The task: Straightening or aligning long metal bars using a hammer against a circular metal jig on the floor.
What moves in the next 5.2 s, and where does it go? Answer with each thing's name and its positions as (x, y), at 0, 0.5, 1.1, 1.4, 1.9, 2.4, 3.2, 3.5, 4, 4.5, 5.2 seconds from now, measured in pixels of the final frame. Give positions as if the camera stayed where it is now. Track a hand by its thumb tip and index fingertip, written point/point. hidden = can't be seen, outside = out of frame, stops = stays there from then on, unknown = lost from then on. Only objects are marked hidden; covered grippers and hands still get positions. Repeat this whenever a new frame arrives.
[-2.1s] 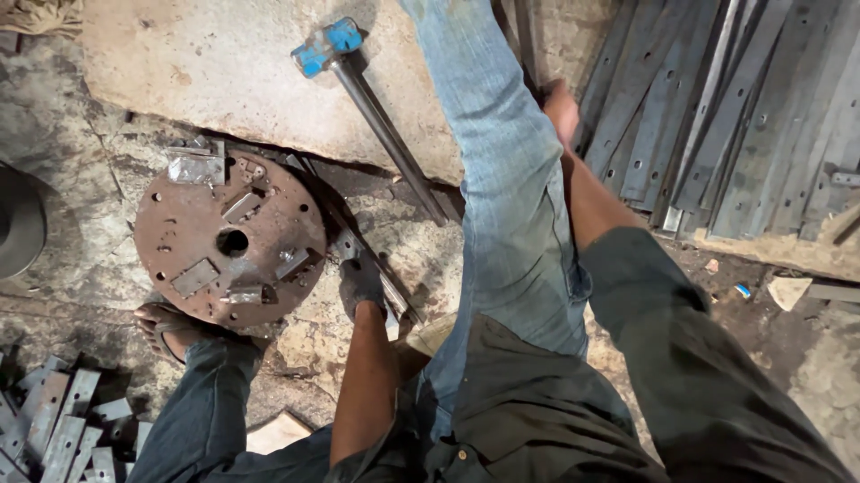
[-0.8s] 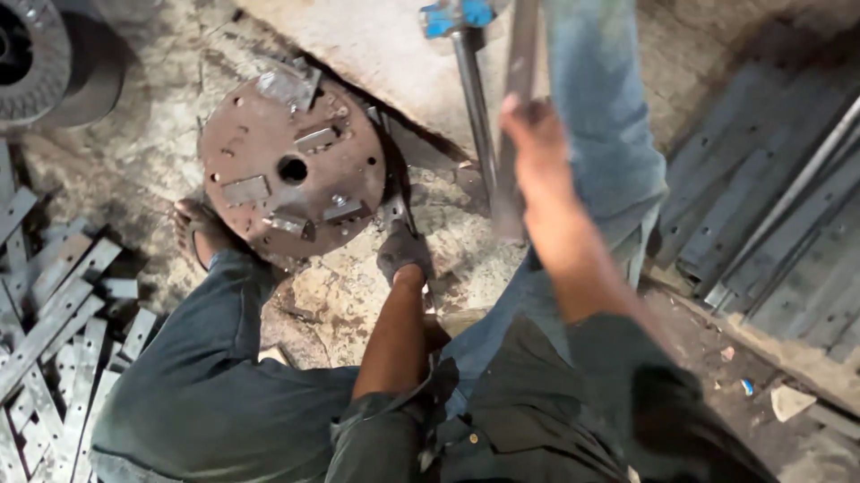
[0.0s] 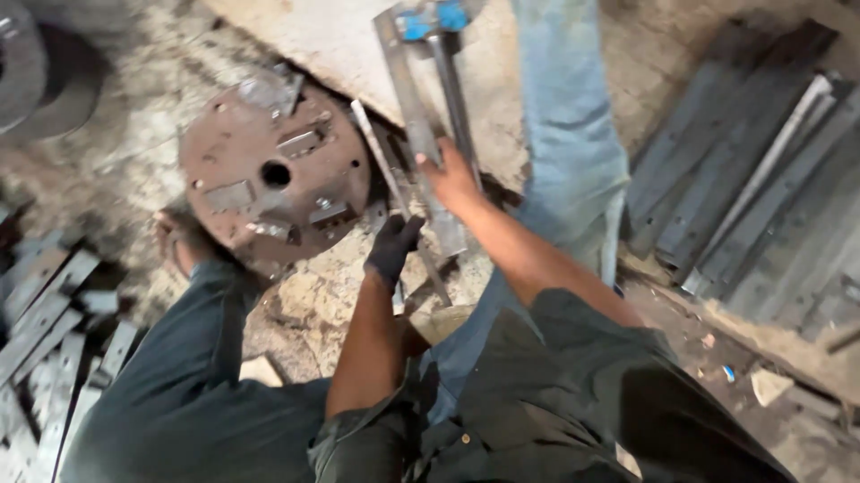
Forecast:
flat steel bar with holes: (421, 131) (419, 129) (394, 135) (396, 135) (400, 130) (409, 113) (396, 119) stops
narrow steel straightedge bar: (399, 201) (365, 149) (384, 147) (387, 147) (386, 143) stops
left hand: (420, 223)/(416, 224) (362, 137)/(367, 122) (357, 116)/(364, 105) (358, 114)/(363, 104) (360, 110)/(369, 95) (357, 103)/(365, 93) (356, 108)/(357, 93) (364, 107)/(369, 96) (357, 110)/(368, 100) (368, 110)/(376, 100) (361, 109)/(365, 99)
right hand: (418, 157)/(437, 138) (418, 154)/(424, 144) (397, 161)/(402, 151) (399, 160)/(404, 150) (402, 155)/(406, 146) (416, 134)/(413, 126) (402, 140)/(408, 127) stops

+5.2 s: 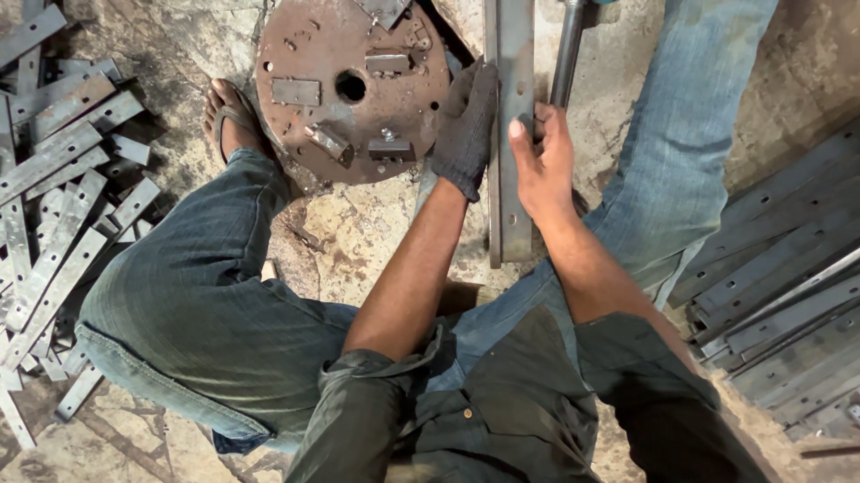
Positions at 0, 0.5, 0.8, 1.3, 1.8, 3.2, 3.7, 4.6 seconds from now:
flat steel bar with holes: (517, 99) (521, 98) (532, 93) (528, 92) (542, 108) (528, 94) (528, 94) (548, 99)
right hand: (513, 124)/(523, 111) (516, 124)/(527, 110) (526, 124)/(536, 108) (529, 129)/(536, 119) (552, 116)/(537, 93) (522, 119)/(547, 76) (521, 121)/(542, 78) (568, 116)/(552, 74)

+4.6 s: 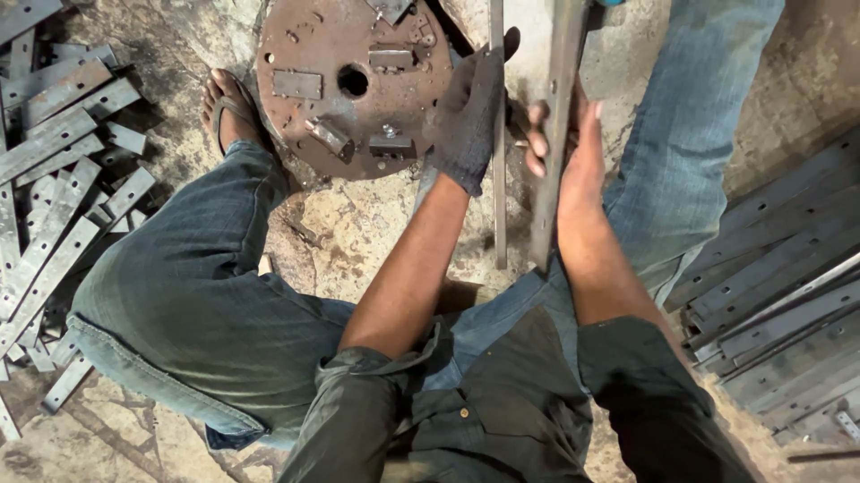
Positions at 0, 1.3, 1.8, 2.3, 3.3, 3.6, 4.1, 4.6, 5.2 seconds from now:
flat steel bar with holes: (559, 97) (546, 94) (537, 135) (536, 148) (536, 160) (536, 152) (540, 119) (539, 113) (571, 141)
narrow steel straightedge bar: (499, 110) (518, 108) (516, 142) (512, 151) (509, 164) (507, 158) (510, 131) (513, 127) (485, 132)
left hand: (495, 57)/(509, 41) (519, 76)/(527, 62) (519, 82)/(524, 79) (519, 91)/(520, 86) (514, 98)/(510, 110) (514, 92)/(510, 94) (514, 74)/(520, 81) (513, 75)/(519, 76) (482, 145)/(476, 145)
right hand: (580, 115)/(564, 71) (541, 111)/(575, 64) (543, 109)/(575, 71) (543, 109)/(561, 80) (547, 108)/(547, 114) (543, 108)/(547, 101) (539, 106)/(572, 64) (537, 110)/(570, 62) (578, 132)/(594, 88)

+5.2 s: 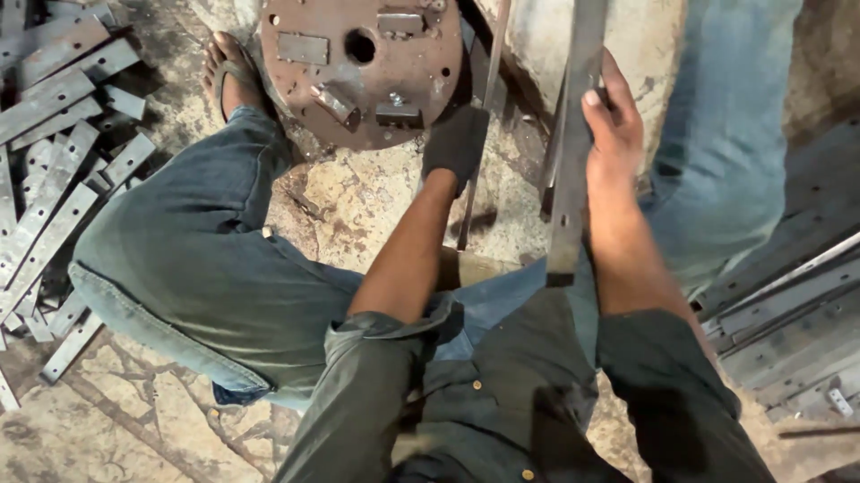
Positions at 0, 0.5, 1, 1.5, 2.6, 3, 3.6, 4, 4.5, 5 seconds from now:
blue-headed hammer: (552, 154) (552, 154) (571, 35) (584, 18) (421, 58) (416, 68) (450, 33) (409, 73) (408, 57) (403, 76)
flat steel bar with holes: (579, 105) (536, 107) (419, 78) (406, 82) (396, 96) (390, 104) (394, 97) (397, 108) (397, 99) (398, 107)
narrow steel straightedge bar: (486, 107) (478, 144) stops
left hand: (487, 112)/(480, 114) (485, 91)/(451, 40) (424, 125)/(419, 120) (399, 134)/(394, 156) (398, 142)/(396, 145) (398, 142)/(398, 146) (394, 135)/(395, 144) (397, 138)/(398, 153) (399, 161)/(404, 138) (400, 139)/(402, 155)
right hand: (587, 94)/(604, 49) (551, 107)/(549, 69) (550, 71)/(581, 56) (577, 73)/(593, 68) (460, 110)/(481, 112) (465, 115)/(488, 117) (465, 98)/(479, 104) (448, 138)/(475, 127) (454, 113)/(479, 116) (447, 119)/(473, 126)

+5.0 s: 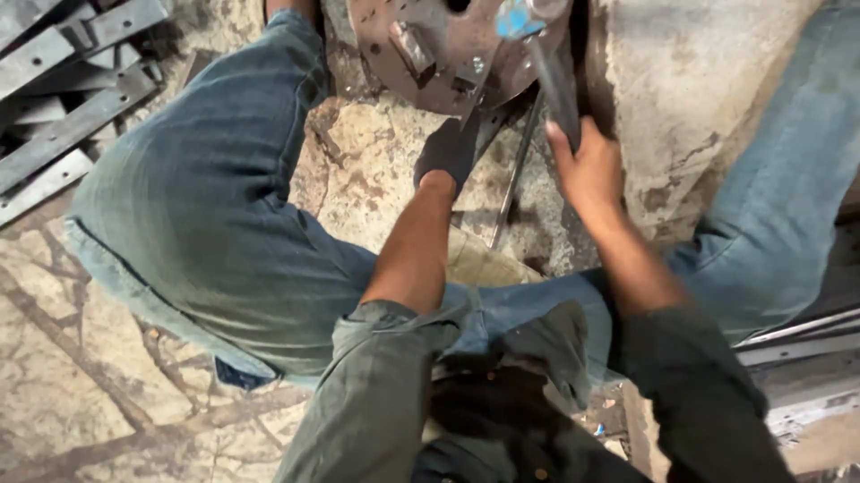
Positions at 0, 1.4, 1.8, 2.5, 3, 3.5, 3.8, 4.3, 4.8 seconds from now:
blue-headed hammer: (548, 67) (817, 80) stops
flat steel bar with holes: (484, 74) (593, 83) (668, 96) (694, 112) (698, 106) (699, 102) (697, 105) (706, 106) (707, 104)
narrow steel straightedge bar: (524, 141) (524, 141) (523, 134) (571, 85) (606, 95) (611, 96) (609, 104) stops
left hand: (475, 113)/(463, 126) (579, 135)/(578, 148) (552, 166)/(516, 154) (605, 123)/(604, 105) (689, 63)/(693, 34) (686, 73)/(687, 42) (684, 74)/(686, 48) (692, 79)/(686, 54) (692, 78)/(687, 51)
right hand: (550, 121)/(568, 136) (602, 108)/(609, 107) (666, 103)/(651, 115) (692, 113)/(682, 123) (695, 107)/(685, 120) (698, 102)/(687, 109) (699, 102)/(689, 111) (711, 101)/(701, 100) (710, 101)/(699, 97)

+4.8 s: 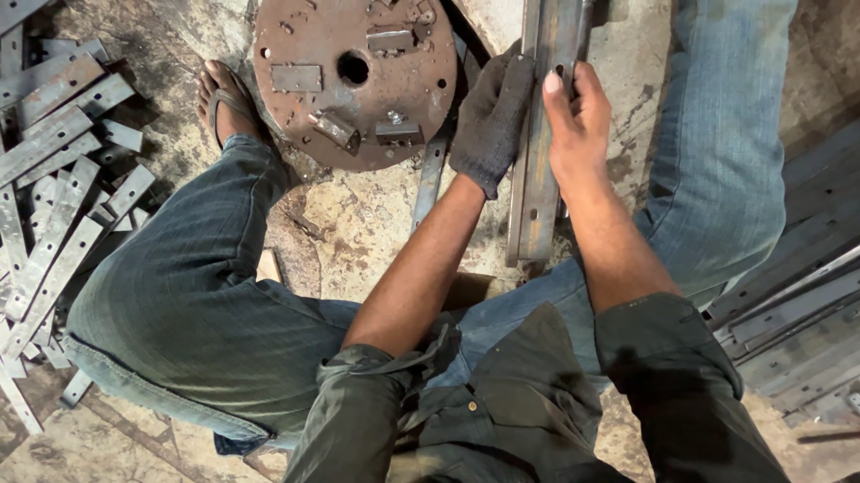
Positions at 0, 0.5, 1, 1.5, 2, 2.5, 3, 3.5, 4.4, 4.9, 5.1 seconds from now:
flat steel bar with holes: (552, 81) (549, 102) (551, 80) (555, 77) (555, 77) (553, 86) (552, 88) (553, 91) (553, 86) (568, 77) (576, 71)
narrow steel straightedge bar: (524, 105) (522, 123) (521, 107) (523, 95) (525, 91) (525, 104) (525, 107) (524, 110) (525, 104) (516, 96) (503, 95)
left hand: (524, 67)/(523, 45) (524, 73)/(522, 51) (520, 69)/(520, 48) (518, 71)/(519, 47) (519, 73)/(518, 44) (521, 72)/(519, 42) (521, 74)/(520, 44) (523, 73)/(522, 44) (523, 73)/(524, 45) (510, 59)/(527, 36) (495, 56)/(504, 32)
right hand: (549, 78)/(546, 77) (549, 81)/(547, 79) (545, 79)/(545, 84) (547, 81)/(545, 81) (550, 83)/(548, 81) (552, 84)/(548, 80) (551, 83)/(549, 81) (551, 83)/(549, 84) (551, 79)/(548, 77) (587, 73)/(558, 62) (605, 73)/(562, 65)

